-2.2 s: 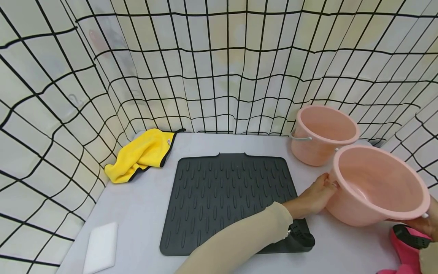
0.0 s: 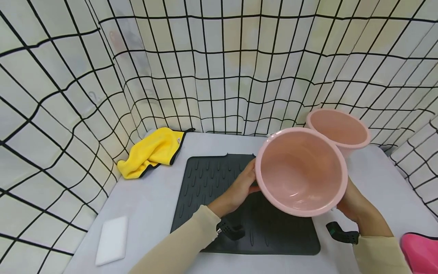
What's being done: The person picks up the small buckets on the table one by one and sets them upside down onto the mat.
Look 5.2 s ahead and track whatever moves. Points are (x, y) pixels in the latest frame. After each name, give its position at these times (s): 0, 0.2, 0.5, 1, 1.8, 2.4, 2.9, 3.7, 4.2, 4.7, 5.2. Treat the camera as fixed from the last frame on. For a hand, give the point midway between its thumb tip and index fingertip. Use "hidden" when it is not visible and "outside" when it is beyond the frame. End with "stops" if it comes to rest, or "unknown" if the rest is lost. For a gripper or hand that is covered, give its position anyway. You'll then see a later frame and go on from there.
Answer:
small pink bucket: (300, 172) (291, 171) (276, 171) (254, 169) (225, 163) (219, 156) (216, 153) (212, 155) (211, 156) (210, 159) (209, 162)
left hand: (254, 160) (245, 159) (231, 154) (213, 150) (192, 144) (189, 147) (189, 148) (187, 155) (188, 158) (185, 162) (189, 166)

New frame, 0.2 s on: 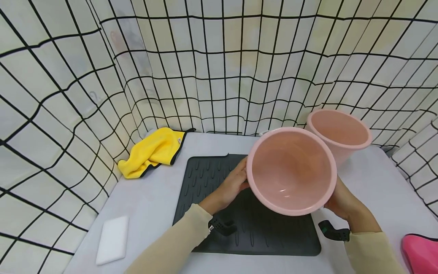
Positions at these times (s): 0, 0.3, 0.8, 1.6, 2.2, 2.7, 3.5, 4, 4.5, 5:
small pink bucket: (292, 171) (276, 171) (254, 169) (226, 163) (220, 156) (216, 154) (212, 155) (211, 156) (210, 159) (210, 162)
left hand: (246, 159) (231, 155) (213, 150) (193, 144) (190, 147) (190, 149) (187, 155) (188, 158) (186, 162) (189, 166)

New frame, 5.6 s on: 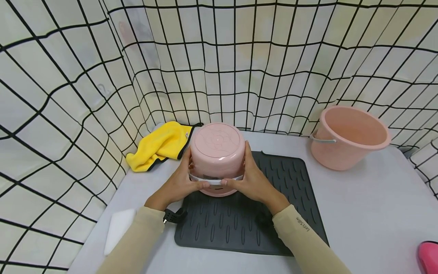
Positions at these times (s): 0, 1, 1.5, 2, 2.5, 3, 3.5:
left hand: (195, 161) (195, 157) (193, 158) (190, 160) (203, 147) (292, 144) (315, 129)
right hand: (224, 159) (226, 156) (227, 158) (237, 163) (274, 151) (360, 117) (391, 113)

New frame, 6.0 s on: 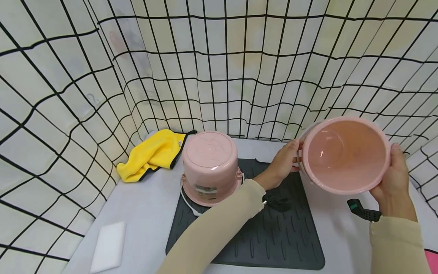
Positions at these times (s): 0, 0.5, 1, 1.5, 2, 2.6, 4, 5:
small pink bucket: (344, 155) (329, 165) (317, 161) (300, 166) (288, 174) (285, 176) stops
left hand: (293, 141) (285, 151) (275, 154) (267, 154) (258, 171) (254, 177) (257, 179) (256, 185)

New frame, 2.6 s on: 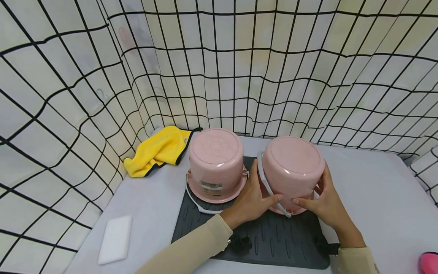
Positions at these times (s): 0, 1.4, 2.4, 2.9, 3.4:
left hand: (259, 175) (263, 177) (262, 183) (258, 195) unknown
right hand: (294, 179) (294, 179) (306, 180) (309, 183) unknown

